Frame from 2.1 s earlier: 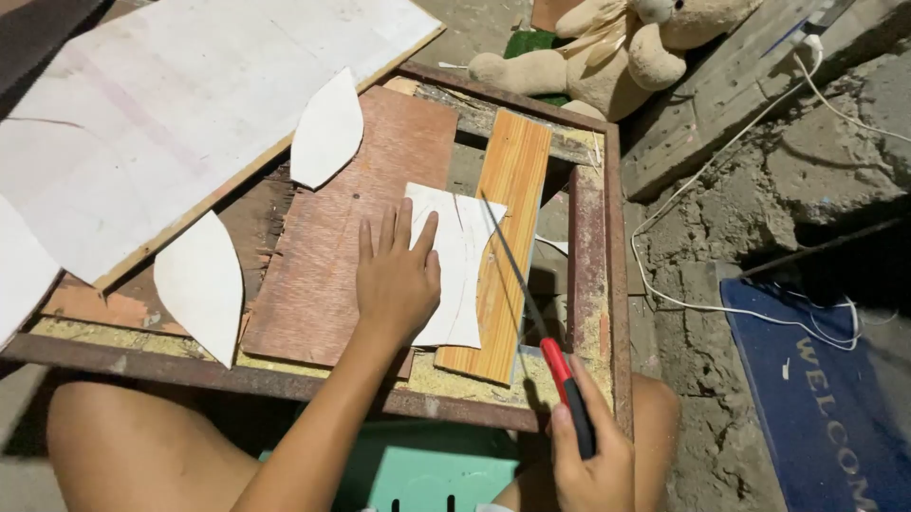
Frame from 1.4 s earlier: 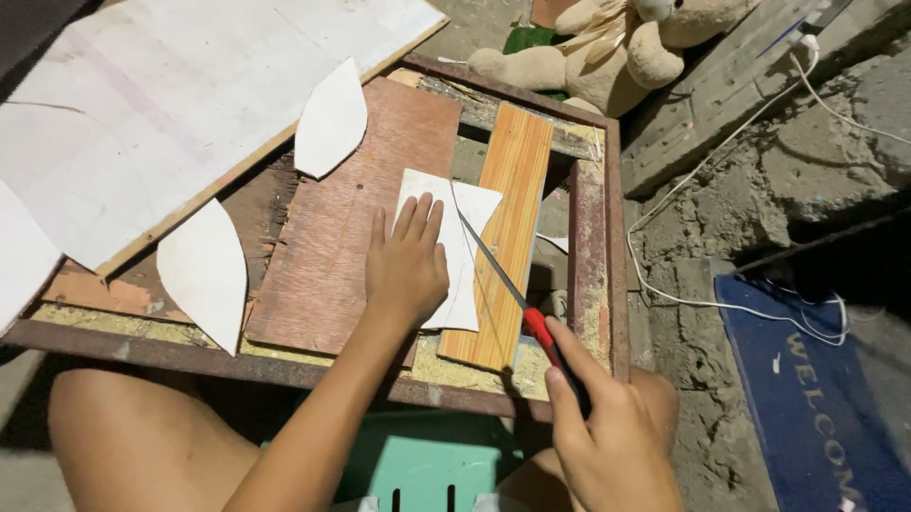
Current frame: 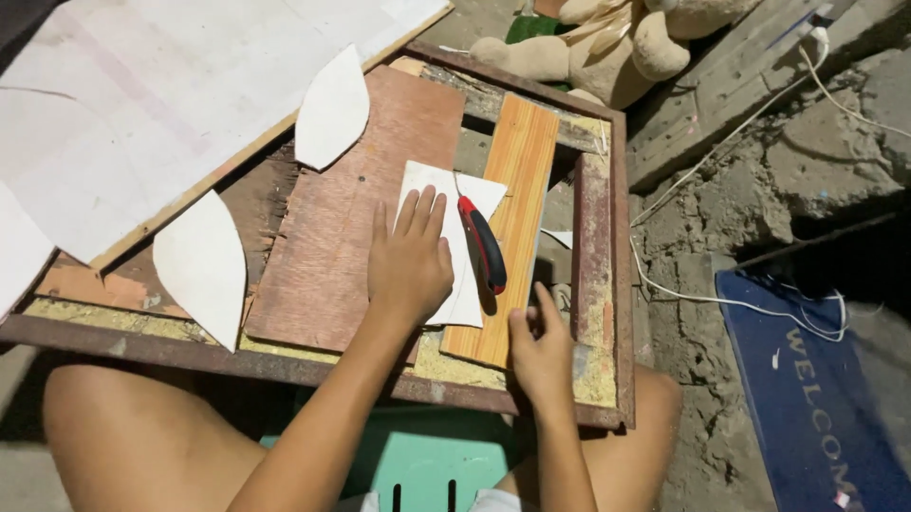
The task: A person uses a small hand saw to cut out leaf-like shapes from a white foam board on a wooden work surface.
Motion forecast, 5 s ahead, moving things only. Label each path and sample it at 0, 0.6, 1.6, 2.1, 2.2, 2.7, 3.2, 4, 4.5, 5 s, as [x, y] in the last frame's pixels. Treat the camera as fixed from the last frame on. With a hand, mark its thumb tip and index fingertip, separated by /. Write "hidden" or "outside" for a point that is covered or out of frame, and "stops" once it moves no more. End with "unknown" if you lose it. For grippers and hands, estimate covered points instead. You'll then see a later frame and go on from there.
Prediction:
small hand saw with red and black handle: [468, 212] [468, 212] [499, 238] [473, 228] [487, 236] [563, 356] [578, 336] [557, 291] [510, 262] [494, 245]
right hand: [514, 310]/[538, 283] [531, 311]/[569, 283] [507, 289]/[506, 250] [467, 300]/[481, 256] [480, 310]/[497, 265] [597, 425]/[598, 376] [619, 409]/[612, 348] [593, 345]/[577, 292] [534, 301]/[512, 263] [501, 275]/[494, 243]

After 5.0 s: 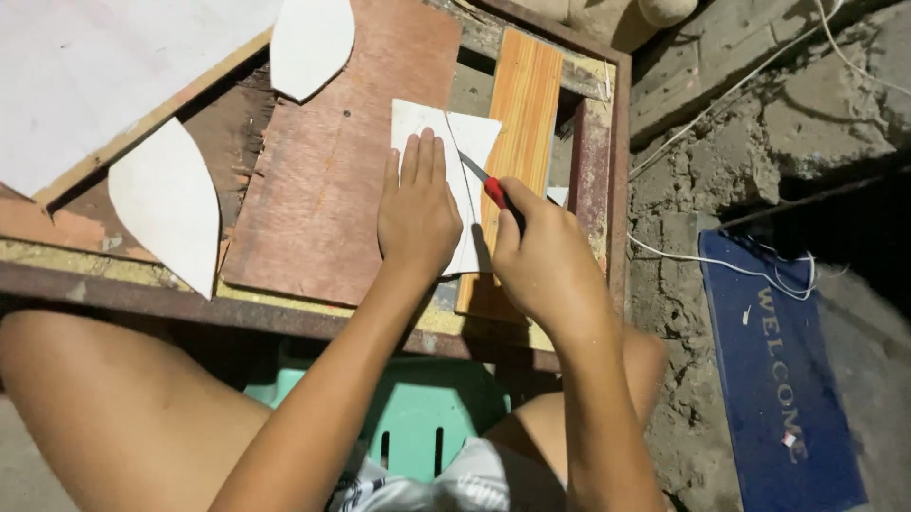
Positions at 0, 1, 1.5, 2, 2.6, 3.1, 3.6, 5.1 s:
small hand saw with red and black handle: [492, 186] [472, 172] [484, 167] [578, 248] [709, 281] [668, 285] [582, 290] [592, 259]
left hand: [444, 184]/[438, 141] [450, 182]/[444, 136] [460, 188]/[449, 142] [460, 187]/[449, 137] [420, 157]/[405, 104] [476, 203]/[470, 139] [463, 195]/[445, 144] [452, 190]/[447, 140]
right hand: [501, 218]/[493, 185] [479, 208]/[471, 169] [483, 215]/[473, 178] [605, 333]/[610, 274] [723, 348]/[739, 312] [676, 350]/[701, 317] [607, 359]/[619, 308] [637, 328]/[623, 271]

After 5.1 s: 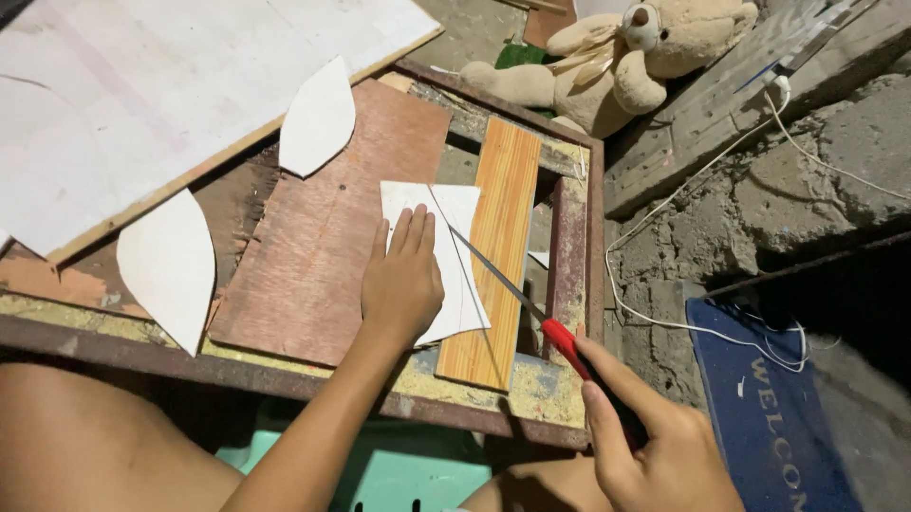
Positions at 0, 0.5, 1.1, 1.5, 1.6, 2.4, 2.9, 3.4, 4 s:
small hand saw with red and black handle: [551, 327] [528, 296] [448, 233] [486, 259] [507, 280] [492, 297] [456, 242] [488, 311] [496, 295]
right hand: [593, 395]/[580, 339] [559, 344]/[544, 299] [450, 259]/[445, 232] [505, 289]/[494, 259] [537, 325]/[522, 283] [511, 338]/[500, 296] [460, 262]/[455, 237] [507, 362]/[500, 307] [516, 350]/[515, 302]

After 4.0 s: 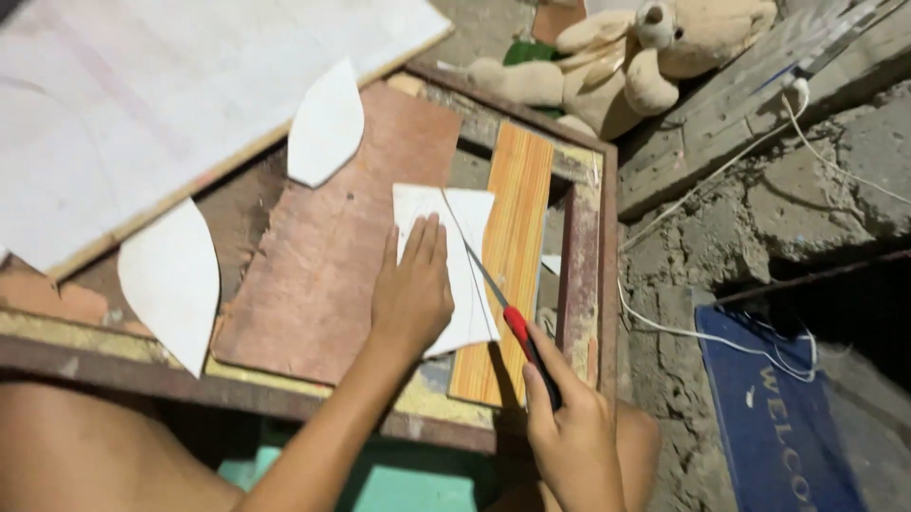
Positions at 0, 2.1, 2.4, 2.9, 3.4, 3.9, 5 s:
small hand saw with red and black handle: [511, 314] [533, 365] [535, 369] [533, 367] [559, 347] [558, 343] [565, 345]
right hand: [531, 373]/[531, 322] [544, 430]/[555, 377] [543, 434]/[554, 380] [536, 435]/[553, 376] [562, 404]/[558, 336] [560, 407]/[558, 340] [571, 398]/[561, 338]

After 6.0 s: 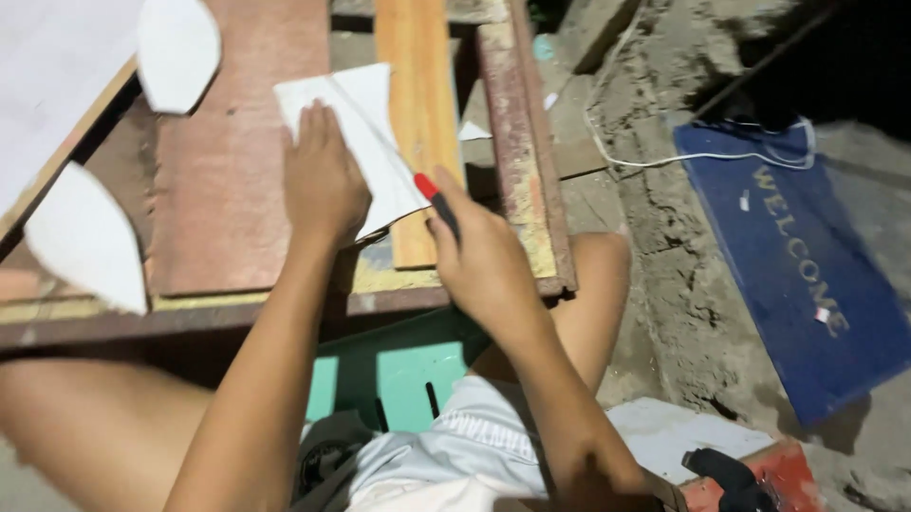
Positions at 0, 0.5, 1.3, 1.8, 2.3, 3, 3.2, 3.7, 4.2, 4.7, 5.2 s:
small hand saw with red and black handle: [423, 182] [411, 175] [394, 160] [363, 112] [374, 142] [367, 138] [355, 125] [352, 121] [364, 124] [394, 167] [351, 124]
right hand: [439, 226]/[436, 172] [432, 225]/[418, 179] [410, 198]/[398, 159] [362, 123]/[355, 100] [389, 181]/[380, 144] [374, 163]/[362, 132] [368, 146]/[356, 115] [358, 142]/[356, 119] [378, 145]/[363, 117] [424, 204]/[417, 165] [360, 144]/[357, 117]

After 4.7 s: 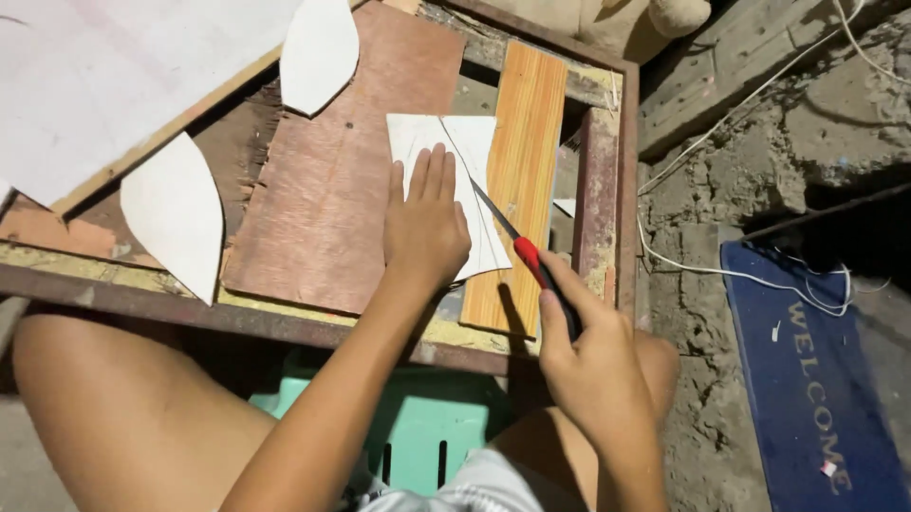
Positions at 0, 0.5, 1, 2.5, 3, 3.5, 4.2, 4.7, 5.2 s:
small hand saw with red and black handle: [522, 246] [475, 183] [531, 246] [511, 215] [489, 208] [500, 214] [473, 192] [528, 254] [474, 198]
right hand: [547, 295]/[542, 250] [480, 206]/[479, 176] [558, 297]/[557, 241] [531, 258]/[515, 214] [495, 234]/[488, 202] [518, 238]/[507, 207] [482, 206]/[478, 182] [559, 299]/[545, 248] [488, 220]/[481, 192]

